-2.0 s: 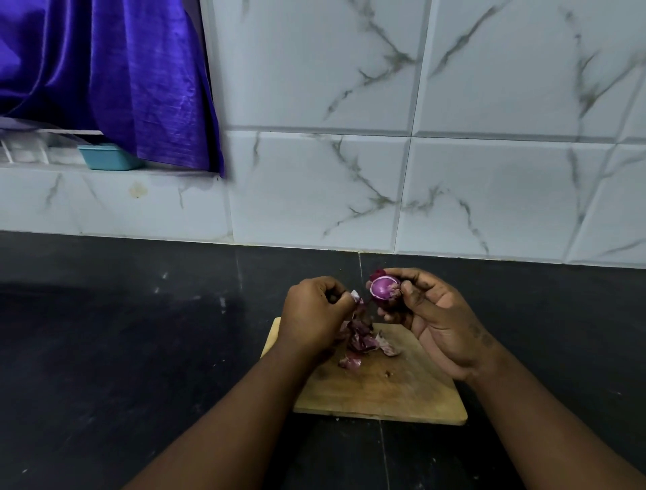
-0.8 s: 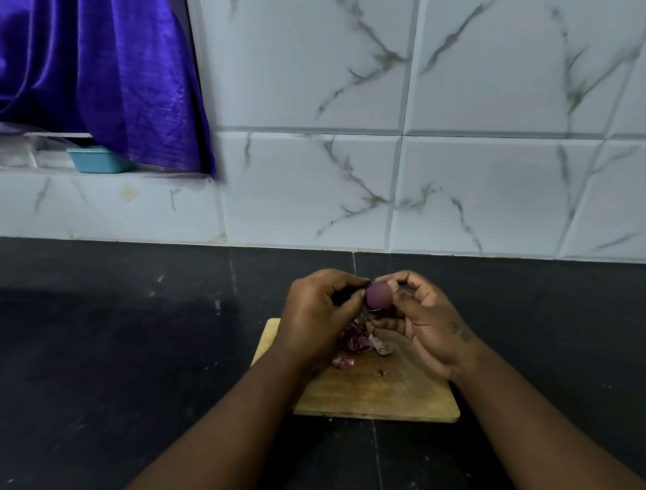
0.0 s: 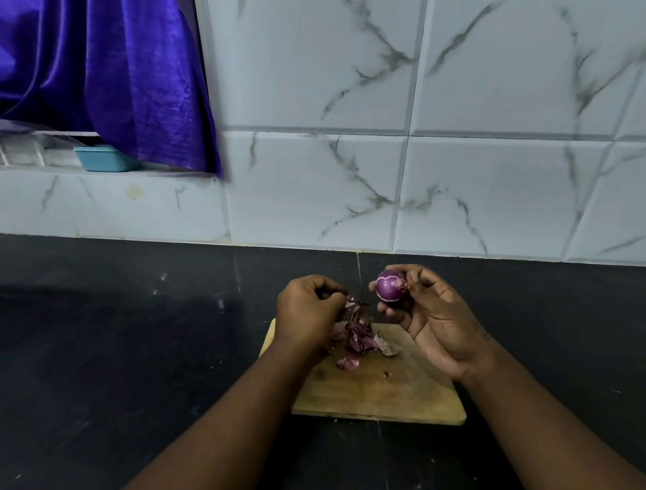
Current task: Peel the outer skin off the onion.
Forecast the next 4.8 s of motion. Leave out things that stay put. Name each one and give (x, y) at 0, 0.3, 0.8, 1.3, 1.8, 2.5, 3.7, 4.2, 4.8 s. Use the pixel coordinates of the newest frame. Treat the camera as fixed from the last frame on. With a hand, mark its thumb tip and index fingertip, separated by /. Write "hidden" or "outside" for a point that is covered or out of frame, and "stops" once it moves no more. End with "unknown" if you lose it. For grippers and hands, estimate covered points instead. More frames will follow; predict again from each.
small red onion: (391, 286) (384, 294) (385, 301) (386, 309) (390, 307) (387, 301) (383, 292) (377, 295) (383, 298)
left hand: (333, 297)/(346, 294) (352, 300)/(353, 307) (371, 292)/(376, 279) (375, 300)/(379, 289) (374, 297)/(382, 288) (373, 291)/(373, 285) (376, 288)/(376, 278) (346, 278)/(356, 277) (353, 291)/(362, 298)
right hand: (407, 276)/(387, 272) (399, 281)/(380, 278) (392, 287)/(378, 288) (392, 285)/(382, 301) (395, 281)/(384, 298) (395, 285)/(381, 290) (395, 283)/(383, 278) (391, 286)/(374, 280) (394, 285)/(376, 285)

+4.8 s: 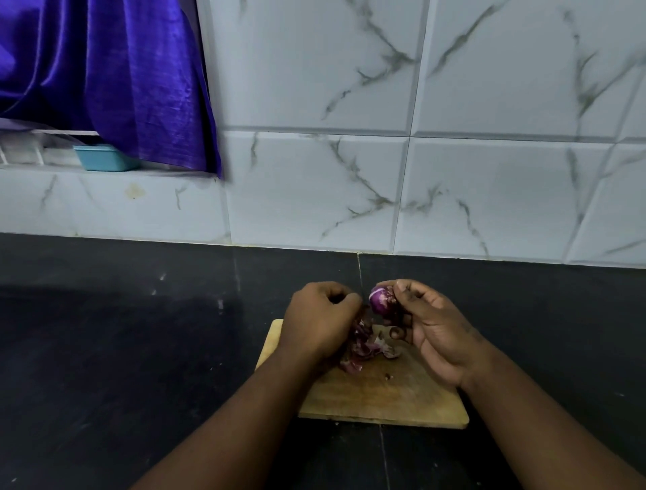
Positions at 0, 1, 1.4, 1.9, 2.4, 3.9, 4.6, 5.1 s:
small red onion: (385, 300) (394, 311) (398, 309) (395, 312) (393, 300) (397, 316) (403, 323) (403, 322)
left hand: (355, 292)/(363, 299) (381, 302)/(385, 293) (382, 303)/(389, 293) (380, 300)/(382, 297) (383, 300)/(382, 291) (381, 304)/(389, 292) (383, 308)/(389, 301) (385, 311)/(386, 311)
right hand: (396, 287)/(377, 287) (393, 283)/(388, 301) (395, 281)/(394, 297) (390, 284)/(394, 304) (396, 279)/(394, 297) (391, 280)/(380, 300) (388, 286)/(385, 310) (388, 284)/(386, 313)

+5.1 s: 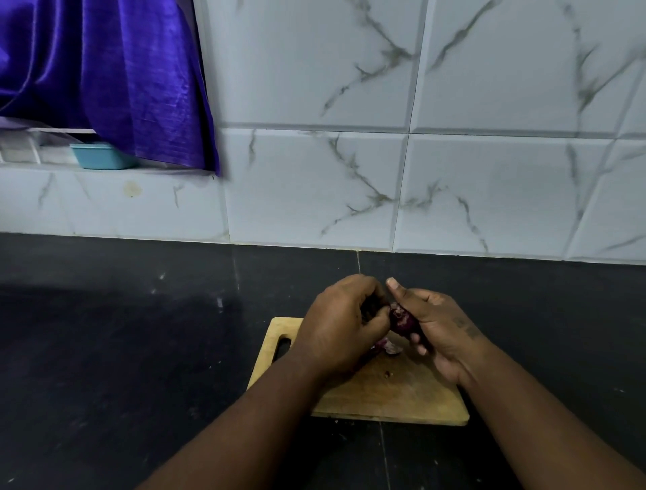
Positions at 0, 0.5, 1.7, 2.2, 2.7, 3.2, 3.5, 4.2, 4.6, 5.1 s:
small red onion: (403, 319) (404, 308) (397, 314) (401, 321) (401, 322) (401, 322) (399, 323) (400, 318) (394, 312) (382, 306)
left hand: (385, 308)/(386, 308) (387, 293)/(383, 297) (374, 295)/(378, 299) (387, 307)/(391, 300) (385, 304)/(388, 299) (386, 310)/(390, 303) (382, 309)/(389, 302) (384, 306)/(387, 305) (374, 297)/(377, 300) (361, 289)/(365, 295)
right hand: (388, 281)/(386, 310) (397, 272)/(391, 295) (391, 276)/(386, 297) (390, 278)/(392, 300) (391, 278)/(387, 297) (392, 280)/(396, 304) (390, 282)/(396, 304) (390, 278)/(397, 301) (388, 282)/(397, 301) (386, 293)/(379, 299)

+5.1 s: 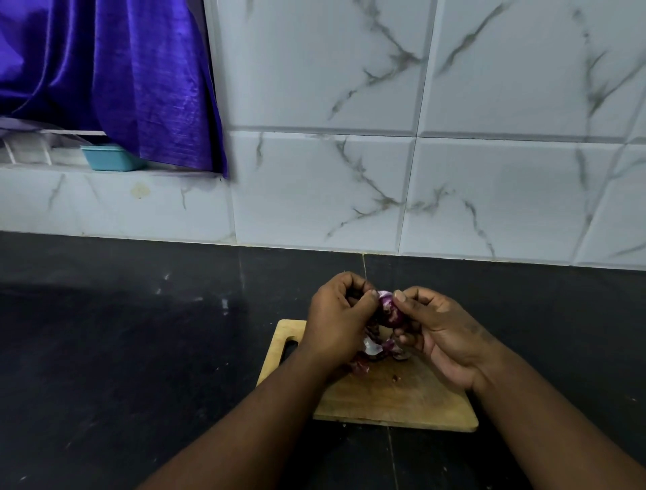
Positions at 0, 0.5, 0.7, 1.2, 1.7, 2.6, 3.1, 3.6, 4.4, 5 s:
small red onion: (390, 310) (380, 318) (390, 305) (396, 304) (396, 306) (397, 308) (398, 305) (390, 307) (383, 318) (384, 325)
left hand: (369, 293)/(373, 298) (344, 294)/(343, 300) (350, 302)/(347, 312) (383, 299)/(381, 297) (377, 299)/(380, 299) (384, 299)/(383, 302) (381, 293)/(383, 295) (361, 288)/(364, 294) (363, 273)/(371, 298) (373, 304)/(379, 310)
right hand: (394, 297)/(387, 303) (385, 319)/(375, 287) (400, 301)/(387, 288) (400, 298)/(389, 296) (397, 299)/(395, 299) (398, 297)/(396, 299) (401, 293)/(401, 297) (396, 302)/(387, 298) (386, 332)/(388, 274) (384, 338)/(393, 263)

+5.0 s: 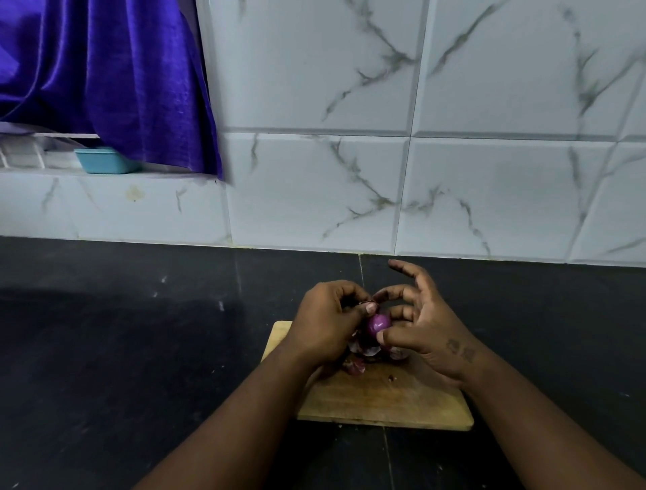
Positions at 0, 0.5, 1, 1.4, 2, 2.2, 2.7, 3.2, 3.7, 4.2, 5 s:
small red onion: (380, 325) (380, 313) (385, 317) (383, 320) (394, 297) (392, 296) (383, 294) (384, 300) (384, 297) (388, 289) (386, 299)
left hand: (368, 305)/(374, 310) (353, 294)/(344, 321) (383, 308)/(384, 302) (371, 304)/(378, 302) (359, 293)/(338, 318) (354, 308)/(357, 291) (385, 305)/(380, 288) (366, 294)/(372, 287) (364, 294)/(370, 293) (367, 289)/(374, 292) (365, 295)/(374, 290)
right hand: (379, 338)/(388, 263) (384, 324)/(401, 256) (379, 326)/(399, 256) (378, 331)/(397, 256) (391, 299)/(408, 260) (399, 294)/(400, 274) (393, 293)/(382, 282) (387, 305)/(384, 287) (384, 307)/(383, 280) (390, 301)/(391, 272) (390, 293)/(378, 294)

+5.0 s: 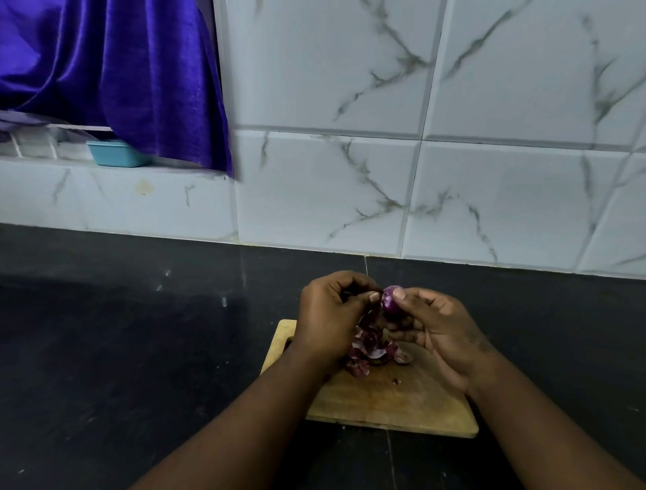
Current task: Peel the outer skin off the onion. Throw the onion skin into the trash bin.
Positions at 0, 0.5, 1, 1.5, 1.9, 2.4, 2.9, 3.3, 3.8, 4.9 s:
small red onion: (394, 301) (388, 290) (402, 283) (408, 282) (397, 296) (415, 291) (409, 300) (361, 317) (363, 329) (393, 328)
pile of onion skins: (371, 349) (371, 349) (371, 349) (371, 349) (371, 349) (371, 349) (371, 349) (364, 357) (367, 375) (355, 357)
left hand: (372, 296)/(381, 292) (367, 290)/(373, 285) (361, 288)/(359, 291) (369, 277)/(373, 287) (387, 292)/(392, 278) (337, 256)/(337, 300) (303, 264)/(311, 295) (325, 273)/(335, 292) (343, 281)/(353, 298) (330, 326)/(344, 310)
right hand: (398, 295)/(385, 296) (388, 306)/(389, 276) (410, 288)/(396, 273) (430, 274)/(388, 281) (410, 273)/(373, 291) (432, 272)/(394, 295) (419, 279)/(397, 290) (368, 289)/(349, 307) (379, 298)/(360, 325) (418, 321)/(353, 320)

